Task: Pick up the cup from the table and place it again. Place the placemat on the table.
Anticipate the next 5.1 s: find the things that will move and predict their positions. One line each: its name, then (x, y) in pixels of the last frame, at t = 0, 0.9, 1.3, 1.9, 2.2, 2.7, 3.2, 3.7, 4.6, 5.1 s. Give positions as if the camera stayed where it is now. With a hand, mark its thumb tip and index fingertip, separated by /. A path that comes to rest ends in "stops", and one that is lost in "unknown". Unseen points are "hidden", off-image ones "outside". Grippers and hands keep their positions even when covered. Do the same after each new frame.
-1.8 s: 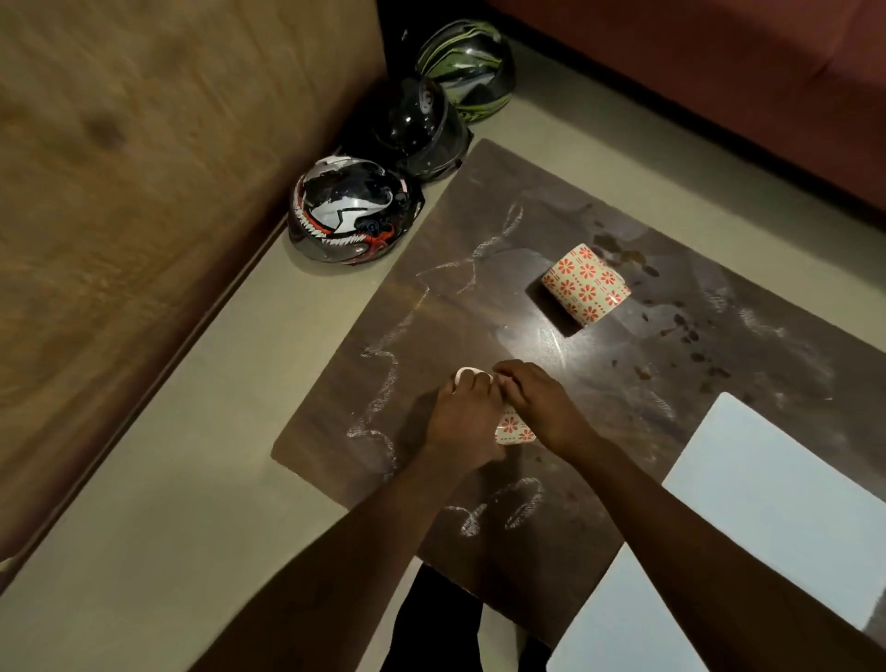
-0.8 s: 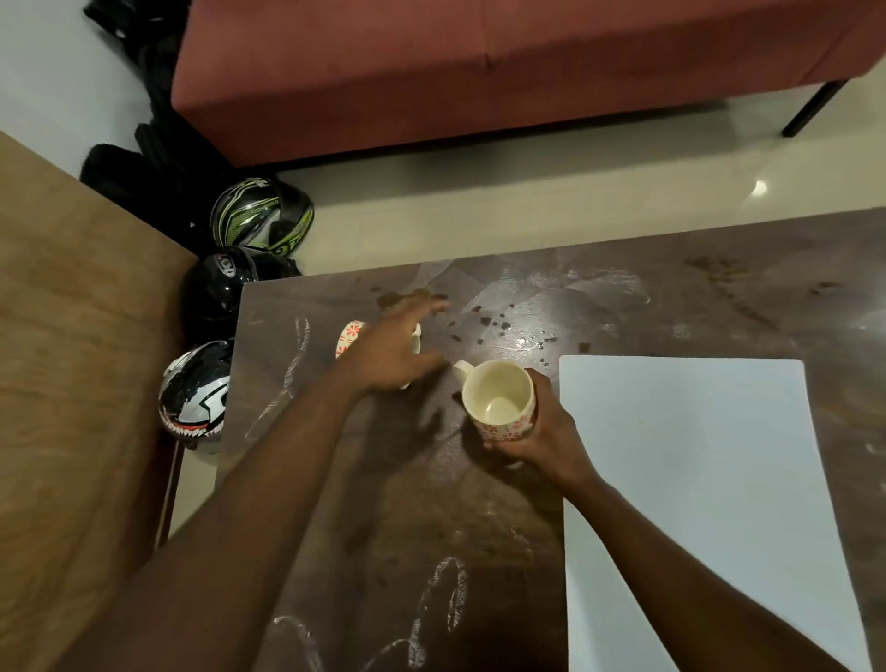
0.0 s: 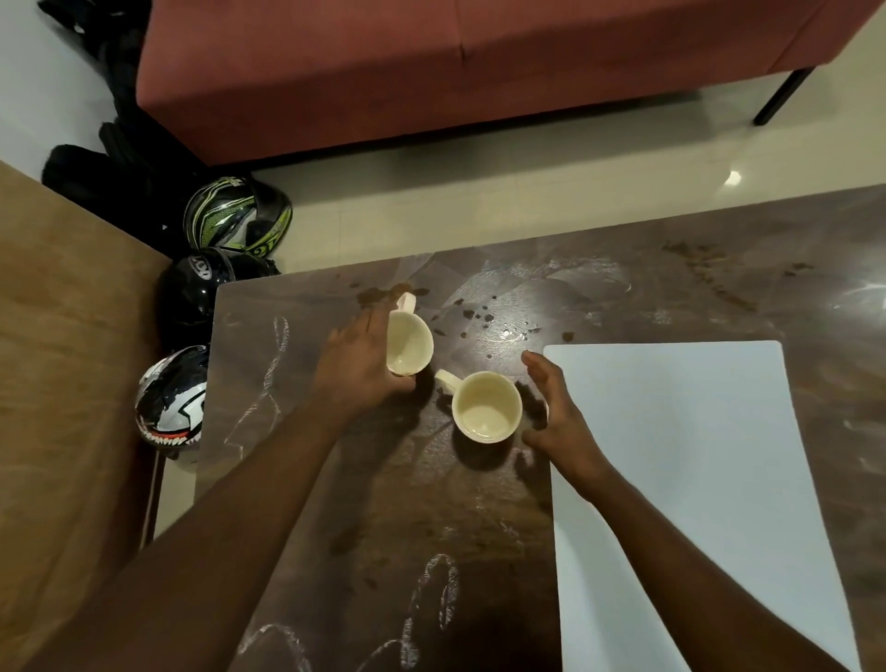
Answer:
cream mug with red flowers: (403, 344) (496, 331) stops
white placemat with gold pattern: (692, 506) (692, 506) (692, 506) (690, 532) (718, 549) outside outside (264, 463) (316, 471) (321, 478)
left hand: (418, 376)/(397, 308) (740, 335)/(724, 277) outside (784, 415)/(730, 335) (818, 383)/(792, 344) unknown
right hand: (501, 428)/(520, 354) (739, 398)/(742, 362) outside (756, 555)/(799, 501) (795, 526)/(845, 484) outside (283, 52)/(295, 42) (379, 459)/(347, 449) (357, 508)/(355, 460) (406, 508)/(417, 429)

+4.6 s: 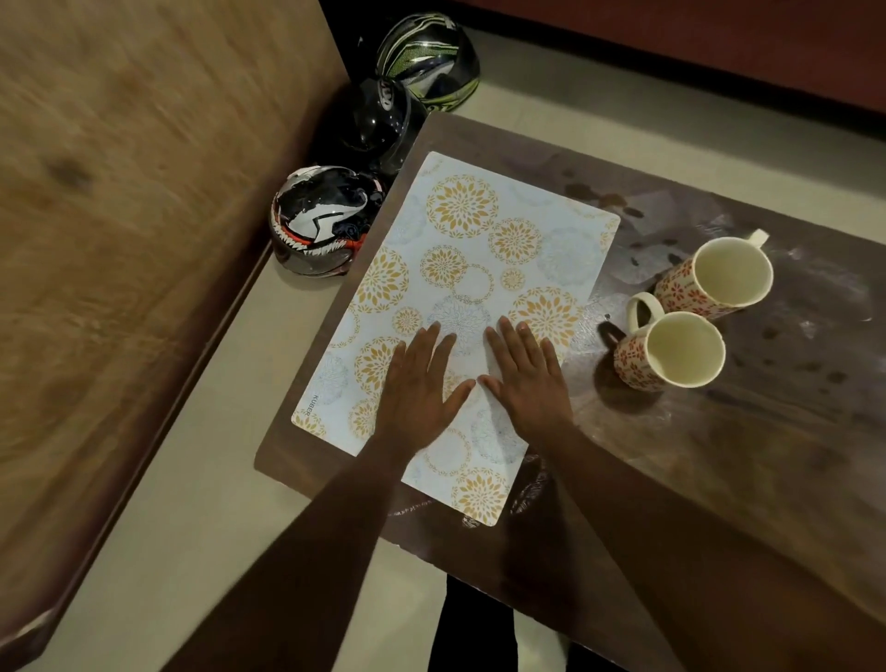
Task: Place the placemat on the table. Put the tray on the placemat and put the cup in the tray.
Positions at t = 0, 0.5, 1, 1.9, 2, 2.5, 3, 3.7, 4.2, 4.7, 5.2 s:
cream mug with red flowers: (669, 352) (669, 352) (669, 352) (669, 352) (669, 352) (669, 352) (669, 352) (669, 352) (684, 352) (473, 324) (432, 375)
cream mug with red flowers: (716, 280) (716, 280) (716, 280) (716, 280) (716, 280) (716, 280) (716, 280) (716, 280) (718, 271) (536, 232) (471, 240)
printed serving tray: outside outside outside outside outside (745, 293) (460, 347) (465, 341) stops
left hand: (469, 383)/(447, 339) (624, 291)/(598, 234) outside outside outside (597, 186)/(569, 136) (401, 302)/(398, 264) (725, 362)/(703, 298) (706, 382)/(708, 315) (507, 353)/(483, 277) (468, 396)/(441, 331)
right hand: (485, 376)/(496, 335) (640, 385)/(686, 320) outside outside outside (877, 314)/outside (519, 371)/(524, 357) (738, 279)/(767, 234) (692, 297)/(704, 241) (516, 265)/(520, 196) (452, 261)/(453, 204)

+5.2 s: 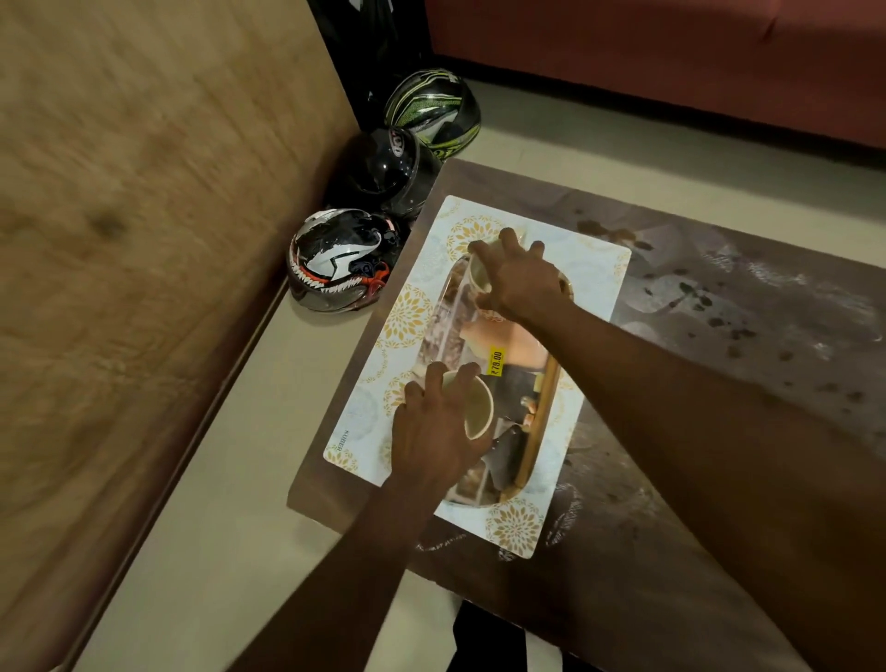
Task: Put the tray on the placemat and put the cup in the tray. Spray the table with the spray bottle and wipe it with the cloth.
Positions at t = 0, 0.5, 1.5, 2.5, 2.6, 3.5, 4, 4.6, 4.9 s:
cream mug with red flowers: (496, 277) (516, 276) hidden hidden hidden hidden hidden hidden hidden
left hand: (502, 427)/(472, 364) (536, 344)/(509, 296) outside outside outside outside outside outside outside
right hand: (478, 297)/(477, 245) (563, 348)/(580, 302) outside outside outside outside outside outside outside

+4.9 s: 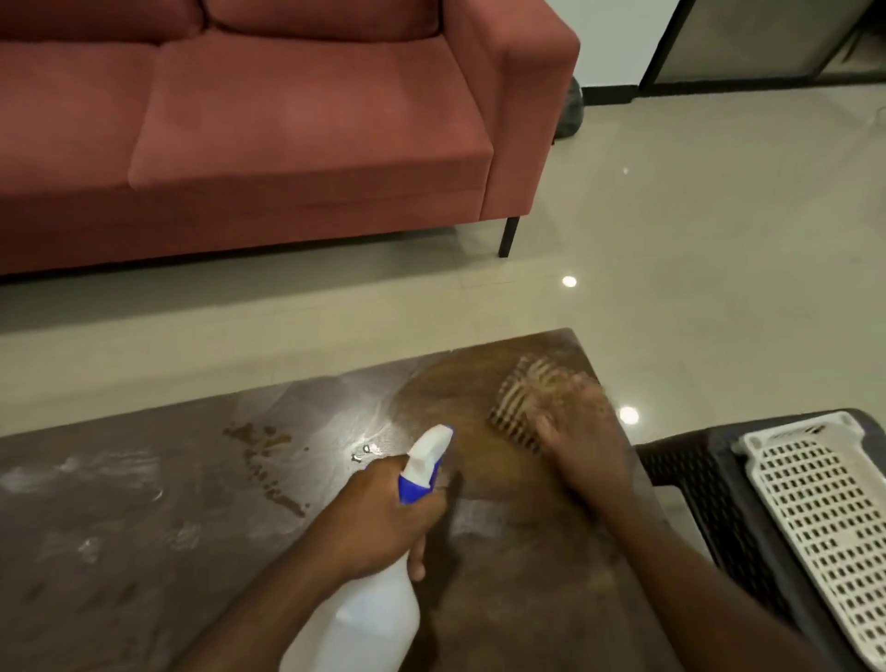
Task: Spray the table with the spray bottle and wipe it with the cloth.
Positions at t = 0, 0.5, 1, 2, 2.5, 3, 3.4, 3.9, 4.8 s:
white spray bottle with blue trigger: (371, 589) (432, 612) outside outside outside outside (254, 620) (191, 548) outside
checkered cloth: (543, 405) (570, 431) (573, 584) outside outside (458, 653) (428, 514) (389, 383) outside
left hand: (432, 499)/(427, 527) (502, 516)/(500, 511) (546, 572)/(543, 597) outside outside (343, 660)/(346, 660) (333, 504)/(332, 516) (274, 465)/(275, 473) (180, 624)/(173, 647)
right hand: (534, 415)/(535, 377) (544, 442)/(551, 407) (547, 593)/(547, 539) outside outside (448, 667)/(435, 600) (414, 527)/(412, 476) (359, 388)/(373, 359) outside/(274, 633)

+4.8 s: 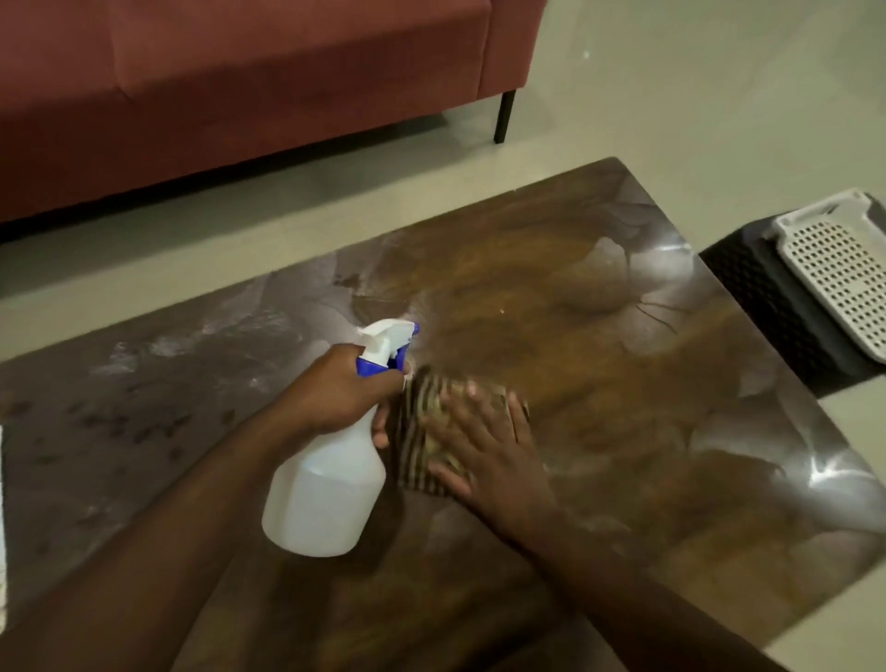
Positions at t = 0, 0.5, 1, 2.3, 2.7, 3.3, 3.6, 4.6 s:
white spray bottle with blue trigger: (336, 454) (426, 589) outside outside (160, 507) (107, 458) outside outside
checkered cloth: (457, 431) (602, 587) (719, 566) (408, 460) (346, 328) (330, 254) (185, 299) (133, 536)
left hand: (394, 381)/(393, 397) (486, 495)/(500, 520) (512, 599)/(523, 613) (210, 562)/(207, 580) (220, 426)/(216, 447) (154, 374)/(175, 378) (29, 425)/(61, 415) outside
right hand: (441, 456)/(442, 407) (600, 588)/(594, 534) (699, 570)/(715, 527) (340, 502)/(372, 456) (298, 380)/(319, 347) (264, 286)/(283, 265) (159, 333)/(173, 299) (116, 586)/(102, 535)

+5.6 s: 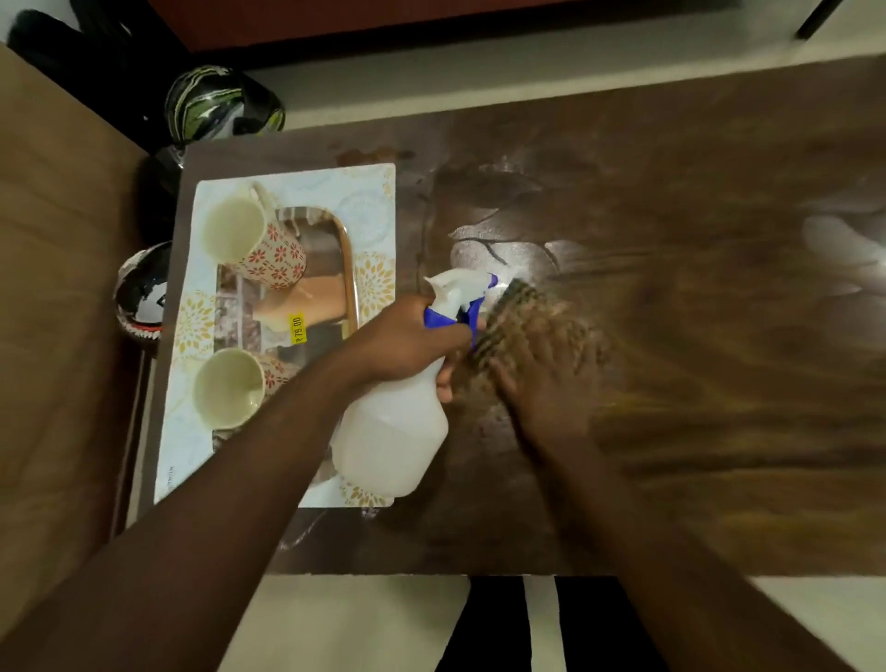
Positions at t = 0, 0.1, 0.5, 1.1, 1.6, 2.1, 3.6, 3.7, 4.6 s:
white spray bottle with blue trigger: (401, 402) (407, 418) (418, 479) (344, 583) (348, 475) (365, 350) (356, 272) (358, 283) (508, 428)
checkered cloth: (537, 337) (502, 419) (498, 493) (461, 488) (456, 438) (419, 243) (473, 293) (491, 291) (835, 489)
left hand: (459, 339)/(463, 341) (467, 363)/(473, 361) (468, 419)/(483, 408) (393, 497)/(404, 501) (399, 394)/(400, 411) (408, 272)/(411, 283) (388, 197)/(404, 201) (393, 217)/(409, 219) (542, 376)/(542, 394)
right hand: (501, 360)/(518, 320) (491, 443)/(491, 399) (478, 511)/(478, 466) (429, 510)/(427, 459) (408, 467)/(410, 418) (411, 282)/(418, 242) (453, 319)/(446, 282) (463, 343)/(470, 305) (810, 509)/(823, 469)

